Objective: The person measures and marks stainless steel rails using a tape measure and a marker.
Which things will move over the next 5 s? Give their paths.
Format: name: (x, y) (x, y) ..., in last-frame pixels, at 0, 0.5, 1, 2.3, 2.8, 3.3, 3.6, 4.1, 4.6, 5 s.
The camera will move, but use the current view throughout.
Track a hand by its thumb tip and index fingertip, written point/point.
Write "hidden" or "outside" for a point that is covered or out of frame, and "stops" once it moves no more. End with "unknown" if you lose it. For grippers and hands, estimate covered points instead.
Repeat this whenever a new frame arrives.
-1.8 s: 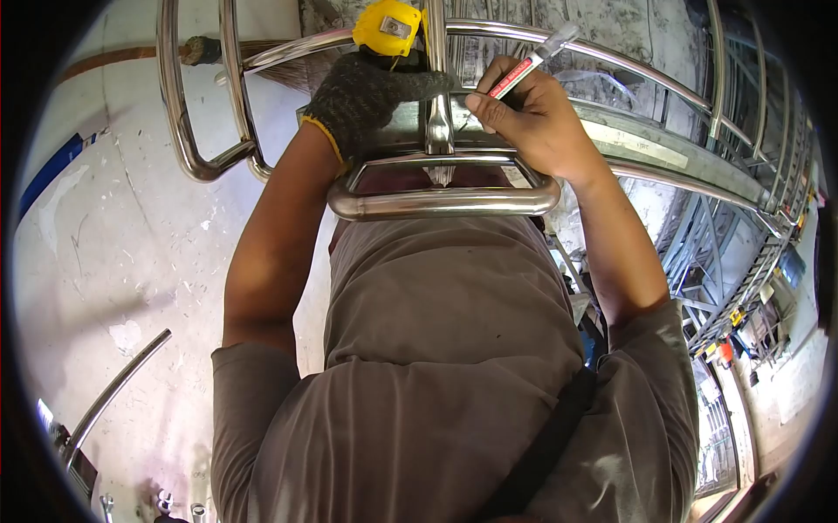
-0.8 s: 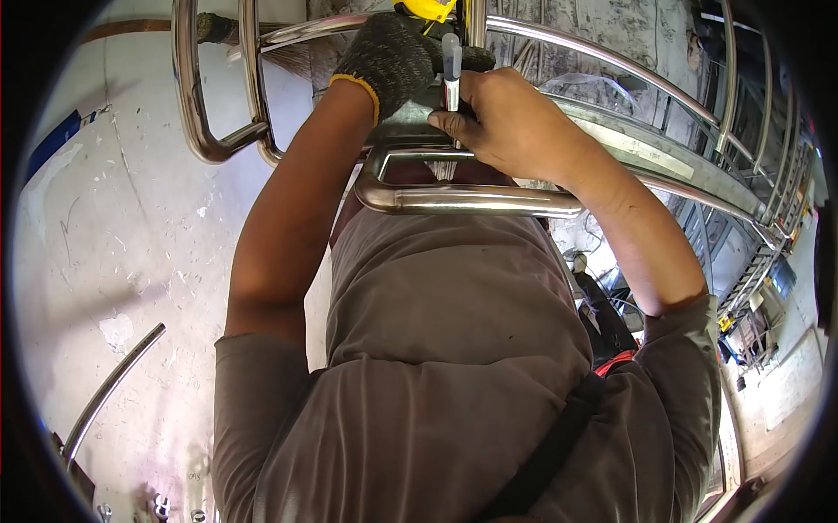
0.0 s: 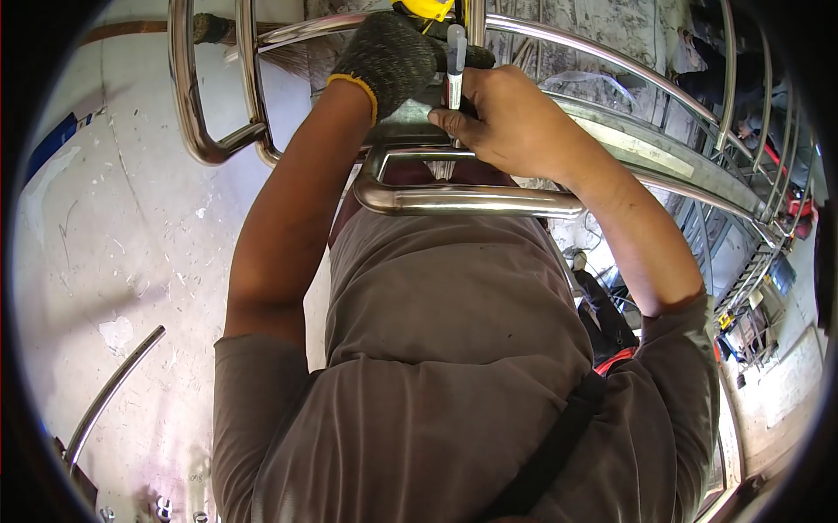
yellow tape measure: (427, 8) outside outside (668, 347) (718, 313) (743, 218) (742, 206) (758, 230) (758, 226) (753, 219)
white and red marker pen: (456, 78) (656, 113) (636, 348) (674, 352) (712, 310) (740, 226) (739, 209) (748, 223) (747, 226) (738, 218)
left hand: (420, 62)/(419, 53) (479, 55)/(455, 24) outside/(408, 6) (659, 346)/(666, 332) (682, 263)/(682, 257) (652, 183)/(648, 175) (622, 175)/(616, 170) (628, 179)/(627, 170) (628, 171)/(629, 167) (629, 168)/(627, 166)
right hand: (435, 114)/(462, 112) (618, 85)/(603, 88) (656, 320)/(650, 300) (660, 354)/(677, 343) (709, 292)/(715, 299) (728, 206)/(739, 210) (724, 194)/(736, 196) (733, 218)/(746, 209) (738, 220)/(744, 206) (739, 205)/(740, 192)

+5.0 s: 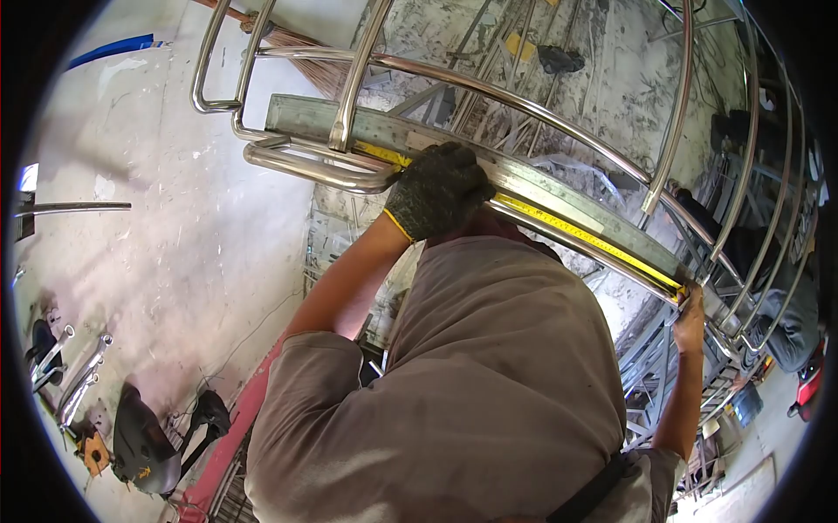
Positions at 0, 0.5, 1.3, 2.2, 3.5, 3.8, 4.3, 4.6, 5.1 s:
yellow tape measure: (683, 294) (684, 291) (686, 286) (697, 310) (693, 311) stops
white and red marker pen: (680, 310) (678, 308) (684, 309) (694, 346) (605, 277) (599, 272) (597, 272) (598, 273) (605, 274)
right hand: (683, 295)/(687, 280) (681, 292)/(689, 275) (677, 295)/(696, 281) (704, 310)/(689, 293) (580, 261)/(590, 259) (572, 255)/(581, 255) (571, 251)/(579, 253) (571, 255)/(579, 254) (576, 253)/(589, 257)

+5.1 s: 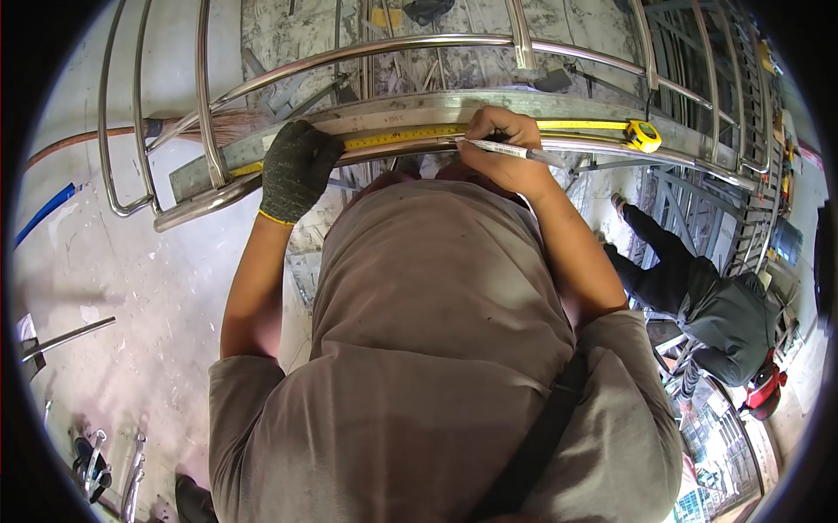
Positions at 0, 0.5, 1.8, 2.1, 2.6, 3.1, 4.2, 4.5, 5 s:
yellow tape measure: (642, 136) (644, 135) (647, 135) (647, 136) (646, 137) (650, 139) (733, 156) (698, 145) (688, 152)
white and red marker pen: (508, 149) (499, 176) (516, 157) (520, 147) (516, 147) (568, 133) (726, 157) (697, 152) (687, 156)
left hand: (338, 143)/(329, 147) (337, 144)/(329, 147) (337, 144)/(332, 145) (338, 142)/(332, 145) (336, 145)/(334, 144) (338, 142)/(335, 142) (474, 110)/(472, 106) (540, 132)/(537, 120) (519, 135)/(510, 118)
right hand: (461, 147)/(475, 142) (460, 159)/(469, 154) (473, 149)/(488, 147) (472, 143)/(488, 138) (476, 148)/(487, 139) (531, 109)/(528, 109) (721, 146)/(730, 143) (686, 141)/(695, 131) (674, 148)/(684, 130)

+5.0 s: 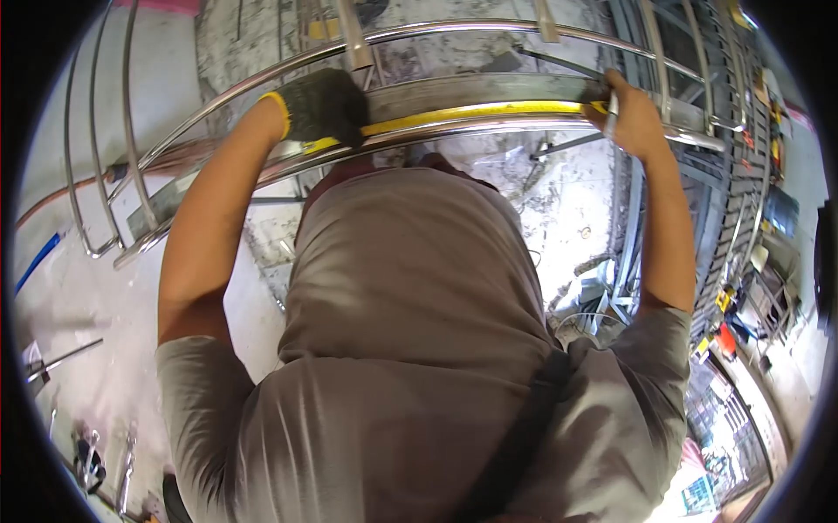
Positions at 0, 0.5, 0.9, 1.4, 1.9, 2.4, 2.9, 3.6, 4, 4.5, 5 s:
yellow tape measure: (598, 107) (593, 105) (595, 101) (588, 99) (561, 100) (560, 101) (573, 96) (459, 102) (465, 103) (421, 114) (367, 141)
white and red marker pen: (611, 115) (602, 111) (602, 107) (599, 107) (570, 113) (565, 116) (592, 114) (482, 102) (489, 100) (446, 107) (388, 145)
left hand: (356, 141)/(353, 124) (353, 143)/(351, 129) (350, 141)/(351, 124) (352, 142)/(353, 124) (353, 141)/(355, 130) (353, 142)/(356, 127) (324, 100)/(325, 85) (264, 186)/(236, 174) (265, 189)/(233, 180) (268, 205)/(236, 186) (204, 250)/(189, 246)
right hand: (590, 108)/(604, 84) (588, 109)/(602, 84) (587, 108)/(596, 83) (585, 105)/(593, 81) (555, 106)/(560, 79) (574, 107)/(557, 79) (566, 109)/(575, 90) (451, 98)/(474, 88) (449, 102)/(474, 89) (410, 115)/(432, 101) (358, 141)/(373, 127)

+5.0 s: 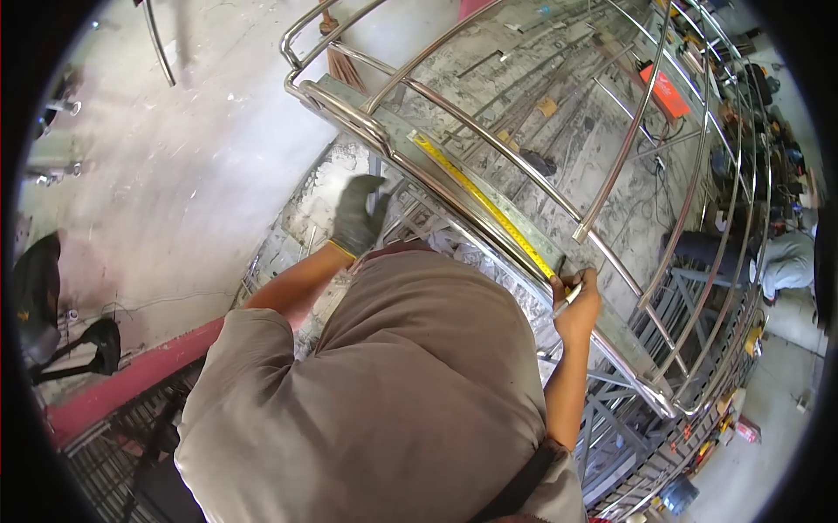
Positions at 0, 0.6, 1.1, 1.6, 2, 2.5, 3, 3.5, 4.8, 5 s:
yellow tape measure: (562, 285) (516, 220) (503, 210) (495, 208) (502, 209) (510, 203) (509, 202) (509, 203) (548, 358) (608, 427)
white and red marker pen: (570, 298) (533, 240) (525, 239) (522, 240) (530, 239) (530, 235) (526, 235) (525, 241) (529, 372) (589, 437)
left hand: (384, 195)/(383, 178) (351, 134)/(347, 125) (360, 138)/(351, 128) (352, 131)/(344, 121) (350, 128)/(350, 121) (351, 124)/(350, 119) (350, 123)/(351, 117) (351, 127)/(350, 120) (486, 228)/(488, 218) (517, 170)/(527, 169)
right hand: (556, 279)/(574, 284) (518, 222)/(535, 225) (513, 217)/(526, 219) (512, 218)/(522, 220) (515, 220)/(531, 225) (517, 211)/(532, 214) (516, 208)/(532, 211) (519, 212)/(530, 215) (525, 349)/(551, 356) (589, 415)/(606, 422)

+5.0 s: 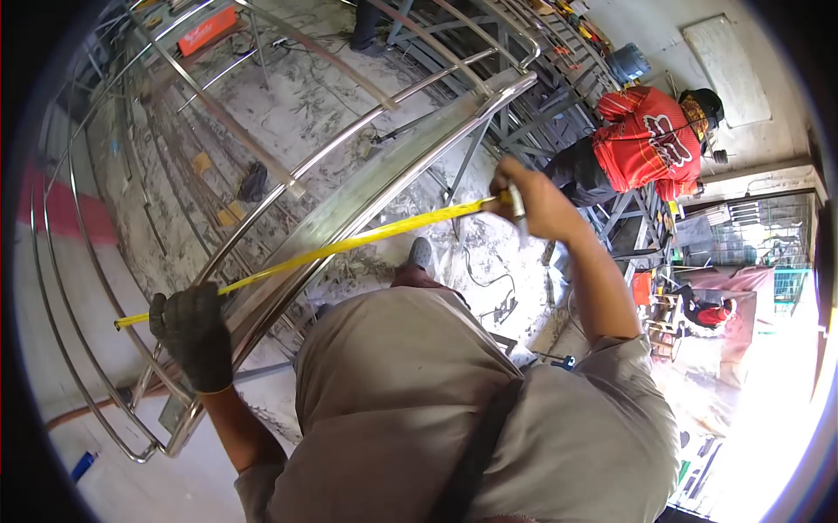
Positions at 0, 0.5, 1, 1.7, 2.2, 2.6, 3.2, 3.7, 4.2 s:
yellow tape measure: (505, 201) (570, 114) (576, 94) (596, 90) (613, 87) (636, 89) (628, 104) (576, 58) (565, 10)
white and red marker pen: (519, 212) (574, 125) (581, 98) (620, 89) (670, 111) (663, 103) (635, 66) (563, 20) (542, 1)
left hand: (212, 295)/(208, 289) (438, 133)/(449, 112) (493, 100)/(490, 75) (599, 89)/(596, 83) (621, 102)/(618, 95) (641, 100)/(639, 93) (616, 90)/(614, 78) (564, 52)/(556, 41) (555, 10)/(549, 1)
right hand: (491, 210)/(505, 189) (560, 121)/(567, 111) (563, 98)/(570, 83) (602, 81)/(617, 79) (666, 96)/(653, 97) (660, 100)/(661, 100) (631, 64)/(632, 66) (568, 24)/(559, 17) (548, 4)/(543, 3)

